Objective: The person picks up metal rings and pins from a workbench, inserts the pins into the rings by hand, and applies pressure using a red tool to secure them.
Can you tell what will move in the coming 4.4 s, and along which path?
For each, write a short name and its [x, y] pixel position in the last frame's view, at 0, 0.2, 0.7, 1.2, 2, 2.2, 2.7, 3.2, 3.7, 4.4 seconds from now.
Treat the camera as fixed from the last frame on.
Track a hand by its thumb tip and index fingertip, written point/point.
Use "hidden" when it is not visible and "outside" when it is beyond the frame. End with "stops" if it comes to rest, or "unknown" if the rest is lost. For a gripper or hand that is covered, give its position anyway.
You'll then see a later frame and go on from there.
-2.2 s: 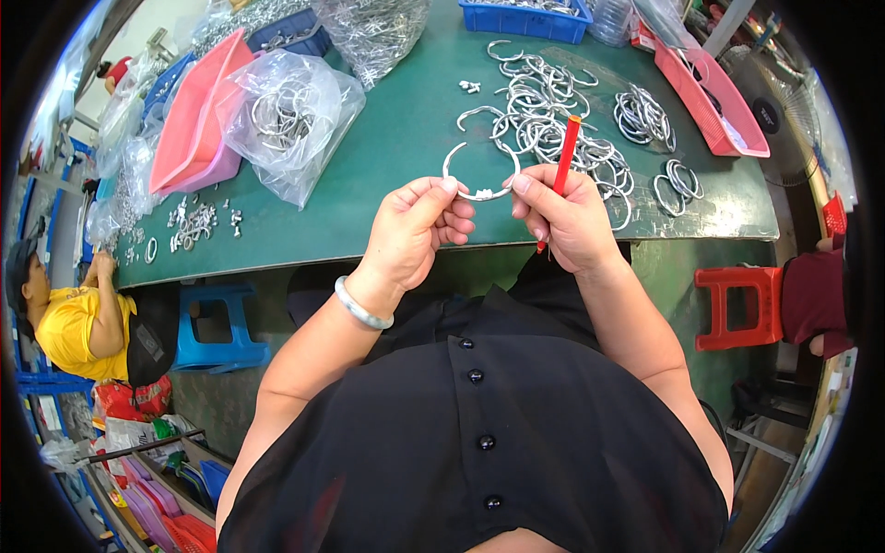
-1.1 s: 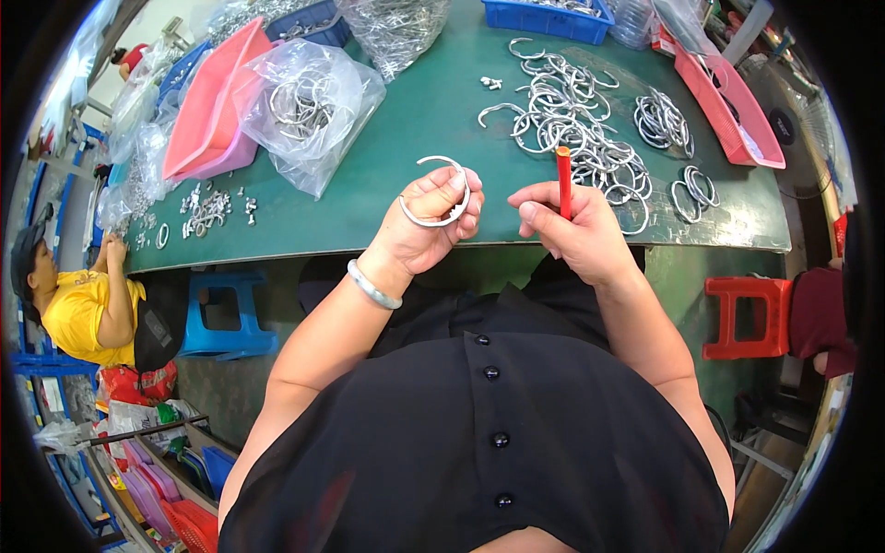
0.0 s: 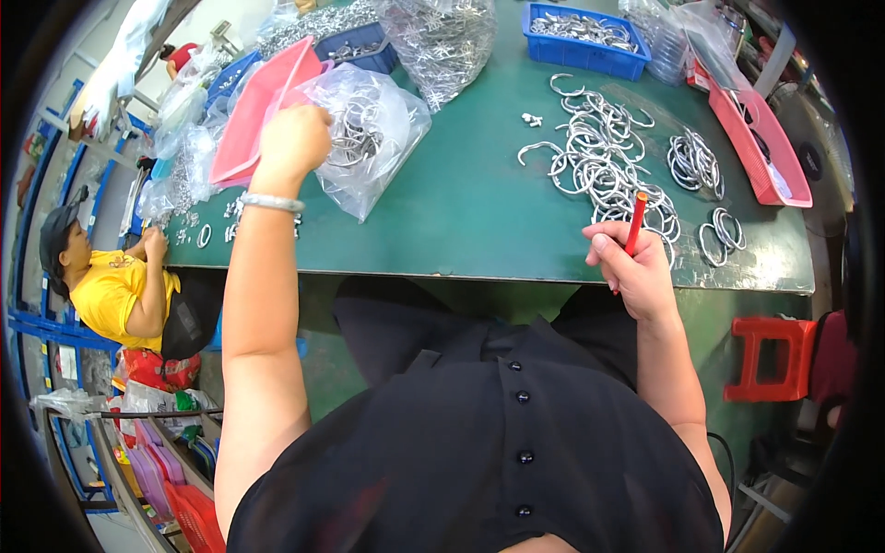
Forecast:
red pencil: [632, 239] [637, 239] [641, 237] [649, 244] [655, 237] [645, 231] [629, 232] [616, 234] [603, 236] [597, 249]
open silver ring: [542, 158] [542, 158] [542, 158] [553, 151] [594, 155] [602, 205] [561, 221] [539, 221] [532, 236] [524, 249]
left hand: [319, 126]/[327, 122] [337, 128]/[355, 111] [359, 45]/[372, 8] [546, 146]/[553, 139] [581, 162]/[580, 153] [574, 219]/[587, 209] [538, 231]/[533, 193] [501, 221]/[522, 226] [492, 211]/[509, 227] [507, 233]/[504, 248]
right hand: [599, 239]/[587, 236] [603, 237]/[592, 232] [610, 234]/[599, 229] [619, 240]/[608, 232] [626, 231]/[613, 229] [620, 219]/[603, 224] [598, 224]/[587, 234] unknown

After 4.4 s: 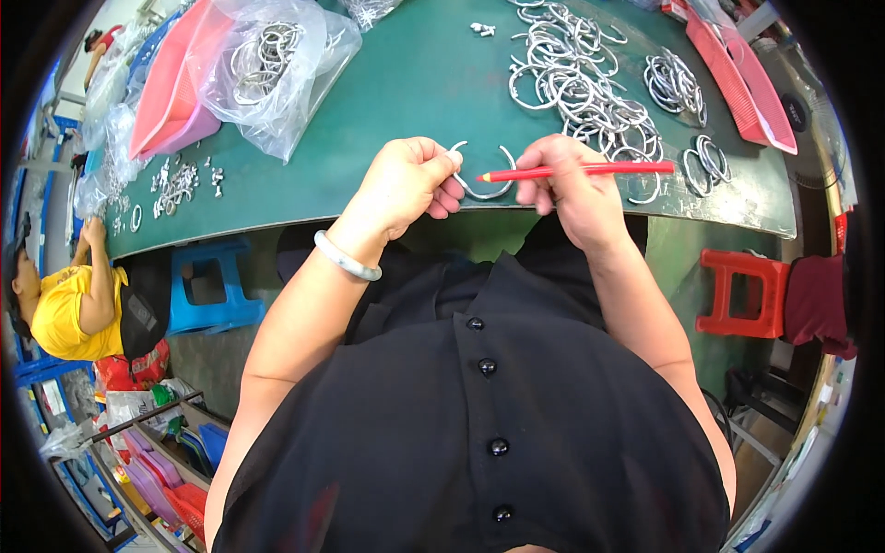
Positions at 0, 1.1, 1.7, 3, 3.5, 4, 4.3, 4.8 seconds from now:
red pencil: [575, 170] [564, 184] [598, 171] [601, 179] [609, 176] [637, 144] [612, 159] [590, 224]
open silver ring: [483, 171] [483, 169] [483, 172] hidden [480, 168] [470, 144] [478, 156] [463, 166]
right hand: [551, 141]/[528, 166] [506, 180]/[513, 187] [548, 159]/[554, 171] [542, 172]/[549, 181] [560, 157]/[564, 172] [602, 110]/[565, 125] [537, 156]/[528, 143] [511, 181]/[516, 171]

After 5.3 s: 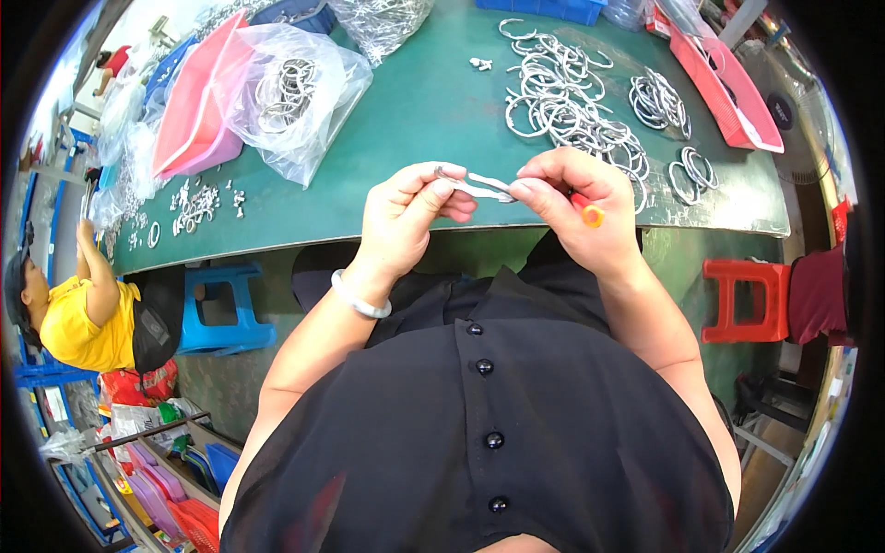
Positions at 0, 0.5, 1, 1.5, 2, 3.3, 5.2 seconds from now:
red pencil: [584, 207] [616, 179] [616, 166] [685, 70] [531, 163] [572, 113] [583, 182]
open silver ring: [477, 185] [511, 182] [551, 169] hidden hidden hidden hidden
open silver ring: hidden hidden hidden hidden hidden [474, 129] [476, 194]
left hand: [446, 180]/[459, 172] [477, 210]/[479, 194] [500, 193]/[506, 169] [453, 173]/[462, 169] [457, 182]/[461, 173] [434, 138]/[449, 141] [458, 184]/[463, 199]
right hand: [520, 187]/[525, 185] [551, 175]/[548, 160] [585, 158]/[585, 147] [680, 83]/[685, 87] [552, 140]/[553, 137] [521, 128]/[513, 139] [570, 155]/[541, 193]

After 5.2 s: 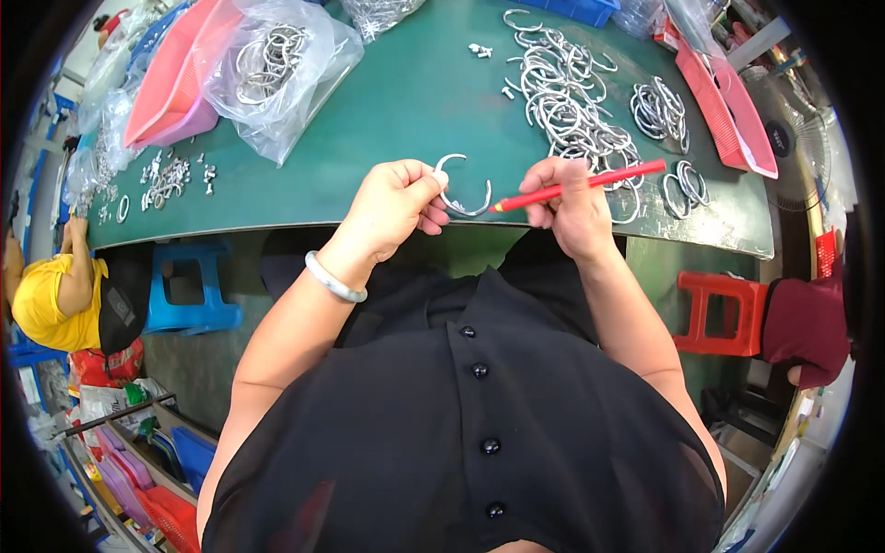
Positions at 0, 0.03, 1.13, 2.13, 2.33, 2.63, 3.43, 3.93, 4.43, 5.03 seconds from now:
red pencil: [578, 185] [573, 190] [565, 212] [594, 139] [562, 131] [553, 131] [558, 131] [569, 133] [582, 136] [524, 303]
open silver ring: [462, 187] [463, 189] [464, 188] [449, 132] [453, 133] [455, 135] [455, 140] [460, 142] [464, 143] [456, 176]
left hand: [444, 175]/[448, 191] [444, 175]/[447, 191] [445, 175]/[448, 191] [414, 137]/[430, 149] [416, 135]/[432, 148] [418, 134]/[435, 148] [421, 146]/[434, 155] [392, 136]/[433, 154] [421, 150]/[441, 147] [425, 159]/[440, 135]
right hand: [568, 156]/[532, 192] [546, 167]/[528, 195] [507, 208]/[521, 214] [567, 112]/[526, 133] [518, 124]/[499, 142] [502, 137]/[494, 152] [501, 140]/[493, 151] [511, 139]/[506, 149] [513, 151]/[510, 156] [505, 218]/[516, 200]

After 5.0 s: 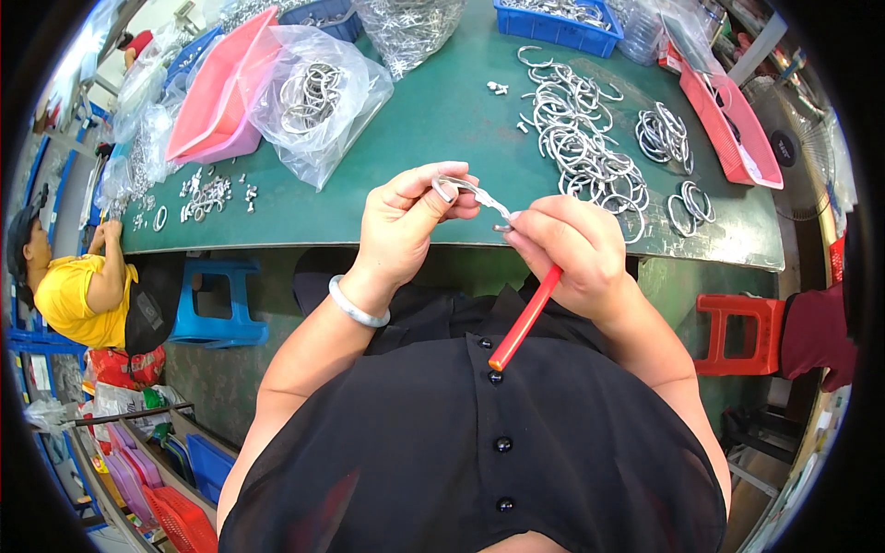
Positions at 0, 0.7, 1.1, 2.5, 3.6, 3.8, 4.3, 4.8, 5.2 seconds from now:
red pencil: [532, 308] [574, 277] [686, 99] [632, 219] [583, 185] [579, 188] [586, 236] [538, 298] [591, 247]
open silver ring: [474, 200] [518, 205] [683, 147] hidden hidden hidden hidden hidden hidden
open silver ring: hidden hidden [632, 227] [637, 215] [494, 203] [493, 204] [496, 205] [484, 211] [504, 208]
left hand: [448, 186]/[461, 166] [474, 206]/[487, 175] [459, 198]/[464, 182] [471, 205]/[482, 201] [457, 188]/[472, 200] unknown
right hand: [516, 236]/[524, 220] [564, 220]/[569, 212] [676, 114]/[678, 114] [637, 201]/[645, 194] [537, 193]/[530, 203] [534, 195]/[530, 206] [536, 214]/[537, 203] [526, 227]/[524, 214] [546, 218]/[547, 210]

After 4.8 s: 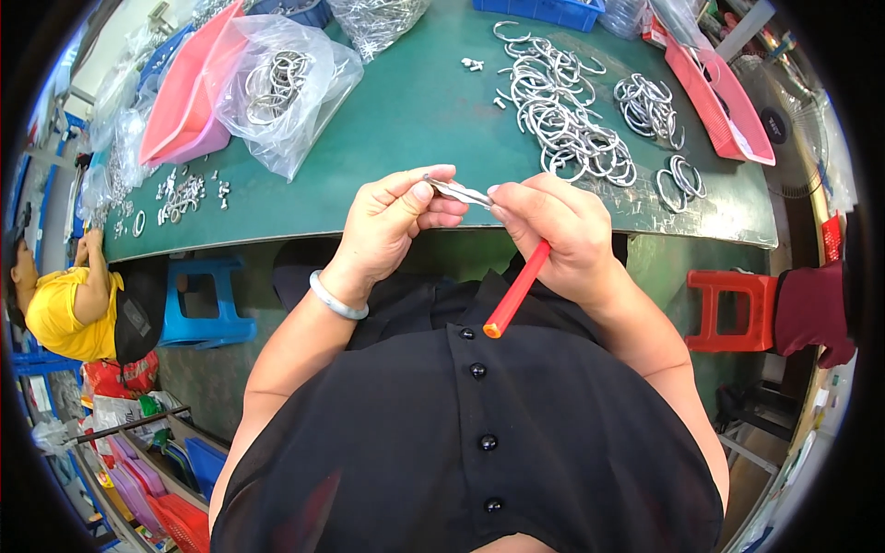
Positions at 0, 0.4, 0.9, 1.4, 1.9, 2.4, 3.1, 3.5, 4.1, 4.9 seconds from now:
red pencil: [521, 283] [578, 226] [589, 186] [611, 188] [583, 108] [575, 75] [473, 211] [553, 142] [523, 159] [537, 158]
open silver ring: [462, 192] [483, 188] [503, 197] [281, 83] hidden hidden hidden hidden hidden hidden
open silver ring: hidden hidden hidden hidden hidden hidden [468, 191] [454, 153] [460, 186] [460, 195]
left hand: [426, 184]/[449, 168] [438, 194]/[448, 172] [475, 217]/[480, 196] [282, 80]/[272, 73] [372, 111]/[370, 100] [412, 174]/[411, 166] [464, 176]/[466, 171] [420, 151]/[431, 156] [422, 172]/[435, 182] [414, 184]/[438, 189]
right hand: [506, 208]/[503, 194] [528, 197]/[528, 188] [530, 196]/[521, 185] [562, 183]/[552, 172] [583, 122]/[591, 120] [575, 93]/[580, 96] [495, 173]/[502, 161] [512, 154]/[509, 165] [492, 183]/[493, 195] [493, 184]/[497, 200]

